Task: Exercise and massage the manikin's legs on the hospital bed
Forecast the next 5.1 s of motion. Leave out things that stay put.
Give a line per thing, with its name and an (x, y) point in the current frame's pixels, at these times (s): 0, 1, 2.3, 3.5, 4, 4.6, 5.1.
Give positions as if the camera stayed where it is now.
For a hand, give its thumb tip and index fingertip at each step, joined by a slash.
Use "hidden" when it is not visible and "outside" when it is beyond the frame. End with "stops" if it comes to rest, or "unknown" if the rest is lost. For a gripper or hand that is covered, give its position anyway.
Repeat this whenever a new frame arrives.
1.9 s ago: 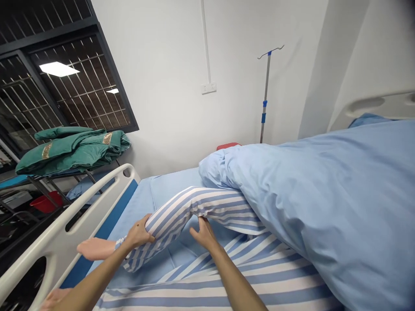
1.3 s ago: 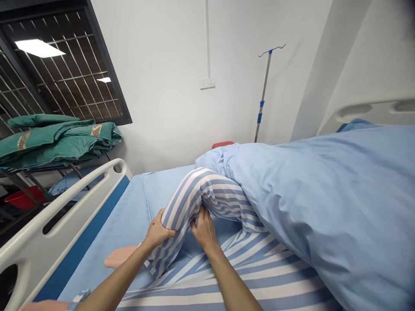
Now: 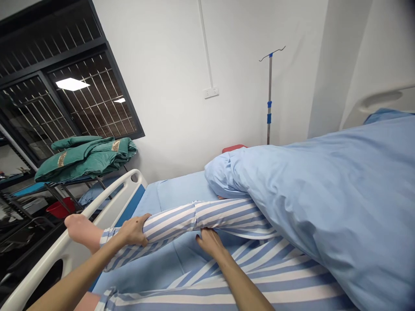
manikin leg in striped pajamas: (191, 216) (204, 191) (197, 208) (194, 209) (185, 224) (176, 231) (158, 256)
manikin leg in striped pajamas: (207, 295) (207, 295) (207, 295) (207, 295) (207, 295) (207, 295) outside
left hand: (145, 243)/(152, 217) (185, 232)/(180, 212) (152, 239)/(155, 215) (143, 234)/(147, 216) (140, 241)/(149, 227) (147, 256)/(153, 239) outside/(147, 292)
right hand: (199, 237)/(199, 235) (207, 227)/(207, 208) (204, 227)/(203, 222) (212, 228)/(211, 222) (210, 240)/(211, 243) (211, 250)/(209, 254) (205, 257)/(202, 256)

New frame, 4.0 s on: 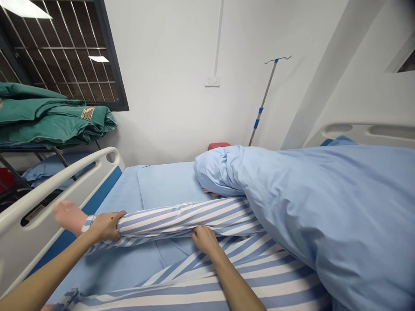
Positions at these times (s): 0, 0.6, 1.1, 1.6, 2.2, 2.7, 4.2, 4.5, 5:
manikin leg in striped pajamas: (182, 219) (169, 227) (147, 263) stops
manikin leg in striped pajamas: (191, 294) (191, 294) (180, 306) (180, 307) outside outside (221, 269) (221, 281) outside
left hand: (116, 233)/(127, 217) (123, 249)/(131, 229) outside/(121, 290) outside/(117, 294) outside/(125, 287) outside/(121, 292) outside/(152, 299) outside/(132, 279) outside/(75, 300)
right hand: (196, 232)/(196, 236) (196, 242)/(193, 245) (193, 251)/(189, 250) outside outside outside outside outside outside

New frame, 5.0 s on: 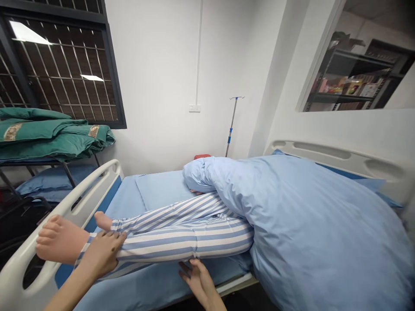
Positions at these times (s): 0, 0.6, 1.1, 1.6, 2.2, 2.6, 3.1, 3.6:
manikin leg in striped pajamas: (182, 243) (189, 238) (197, 227) (192, 234) (186, 248) (196, 227) (201, 227) (183, 248)
left hand: (111, 254)/(127, 236) (121, 268)/(132, 245) (154, 261)/(155, 251) (132, 258)/(141, 240) (111, 266)/(127, 245) (147, 256)/(151, 238) (159, 261)/(161, 248) (111, 272)/(124, 255)
right hand: (193, 261)/(195, 261) (204, 254)/(204, 251) (209, 241)/(210, 241) (206, 250)/(206, 247) (193, 268)/(195, 262) (211, 243)/(214, 239) (210, 241)/(212, 239) (189, 262)/(191, 263)

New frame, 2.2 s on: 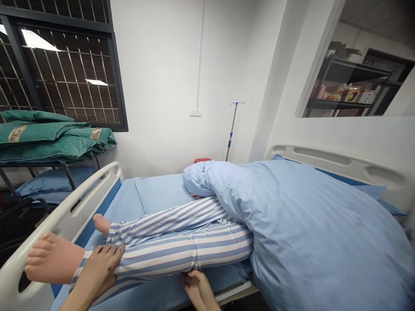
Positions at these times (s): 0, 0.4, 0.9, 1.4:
manikin leg in striped pajamas: (185, 252) (195, 231) (199, 231) (181, 252)
left hand: (108, 270)/(126, 248) (145, 260)/(149, 242) (157, 266)/(160, 252) (109, 276)/(122, 259)
right hand: (191, 273)/(193, 268) (210, 247)/(212, 244) (209, 246)/(211, 243) (188, 267)/(190, 268)

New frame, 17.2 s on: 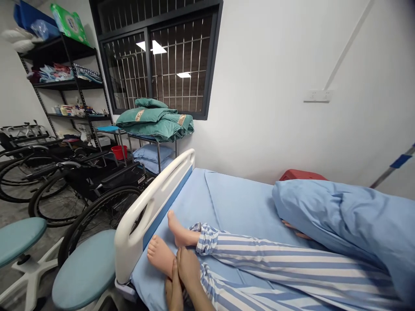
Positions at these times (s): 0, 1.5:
right hand: (181, 256)/(180, 257) (180, 247)/(181, 255)

